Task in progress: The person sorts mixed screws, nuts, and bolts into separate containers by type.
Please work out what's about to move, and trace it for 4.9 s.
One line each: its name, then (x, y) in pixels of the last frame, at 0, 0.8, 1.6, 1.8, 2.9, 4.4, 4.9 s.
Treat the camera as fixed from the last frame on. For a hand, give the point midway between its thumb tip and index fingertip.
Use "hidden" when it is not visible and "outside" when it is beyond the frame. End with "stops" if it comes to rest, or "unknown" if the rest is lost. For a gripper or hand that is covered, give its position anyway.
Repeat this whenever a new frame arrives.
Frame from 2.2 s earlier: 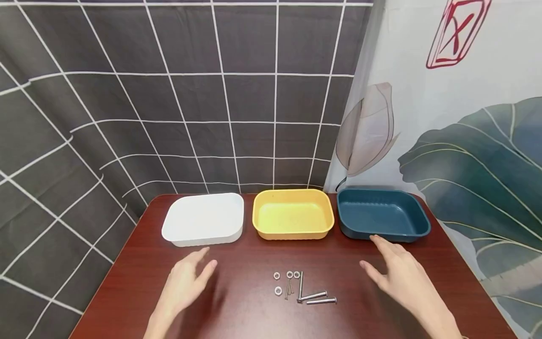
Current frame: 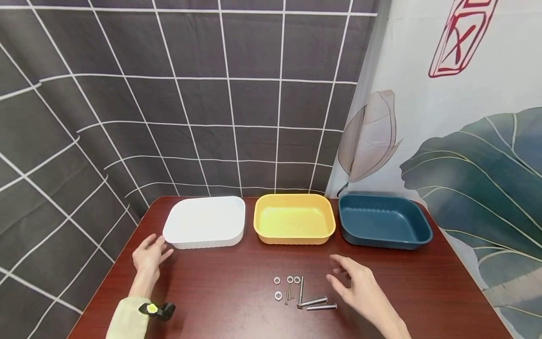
right hand: (333, 269) (328, 270) (311, 271) (307, 274) (297, 281) stops

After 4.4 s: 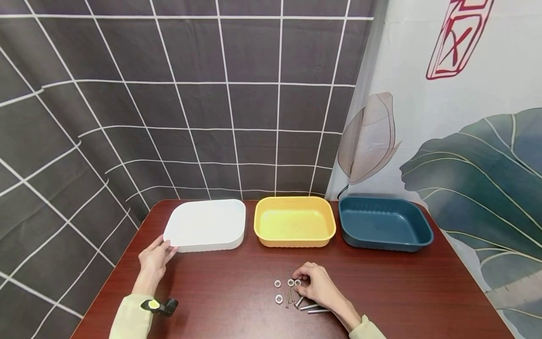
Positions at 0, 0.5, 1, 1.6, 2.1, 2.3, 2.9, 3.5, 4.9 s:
small silver hex nut: (298, 282) (299, 282) (298, 275) (284, 260) (272, 249) (268, 246) (254, 238) (241, 233) hidden
right hand: (298, 287) (300, 286) (297, 279) (285, 263) (273, 253) (269, 249) (255, 241) (242, 236) (229, 223)

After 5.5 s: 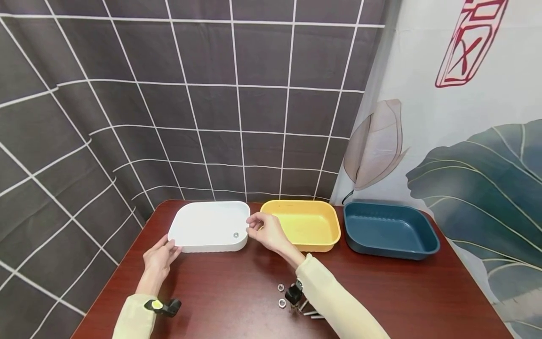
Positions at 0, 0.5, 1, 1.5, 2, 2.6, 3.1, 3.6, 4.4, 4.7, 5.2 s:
right hand: (250, 228) (264, 234) (275, 244) (283, 255) (290, 266) (299, 278) (299, 281) (297, 283) (296, 288) stops

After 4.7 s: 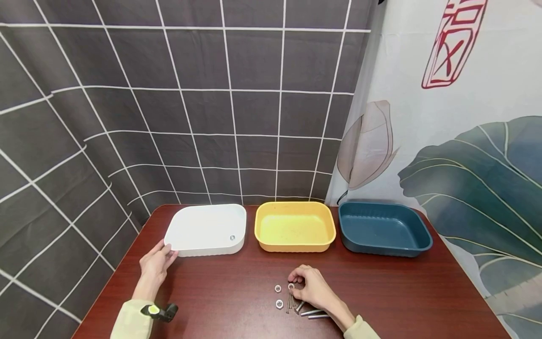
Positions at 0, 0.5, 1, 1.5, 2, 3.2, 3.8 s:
small silver hex nut: (290, 286) (291, 285) (293, 285) (295, 274) (294, 267) (280, 255) (271, 248)
right hand: (293, 289) (293, 289) (295, 288) (299, 279) (297, 271) (282, 259) (272, 251)

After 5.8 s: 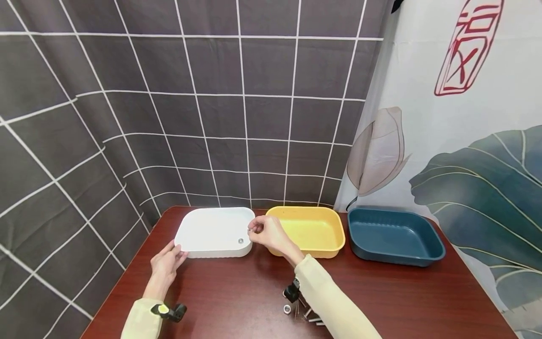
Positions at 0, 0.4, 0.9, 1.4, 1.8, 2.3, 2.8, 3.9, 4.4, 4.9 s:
small silver hex nut: (251, 232) (246, 228) (243, 227) (242, 227) (224, 225) stops
right hand: (252, 233) (249, 232) (246, 230) (243, 228) (246, 227) (252, 227) (259, 231) (279, 249) (284, 256) (288, 262)

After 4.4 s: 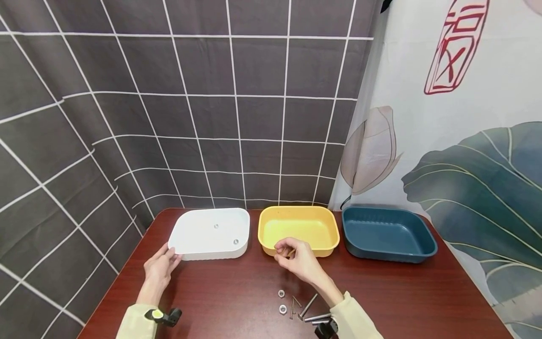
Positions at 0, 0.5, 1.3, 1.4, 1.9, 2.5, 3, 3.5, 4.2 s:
right hand: (278, 256) (283, 262) (285, 272) (285, 274) (285, 276) (285, 281) (284, 287) (282, 290) (280, 294)

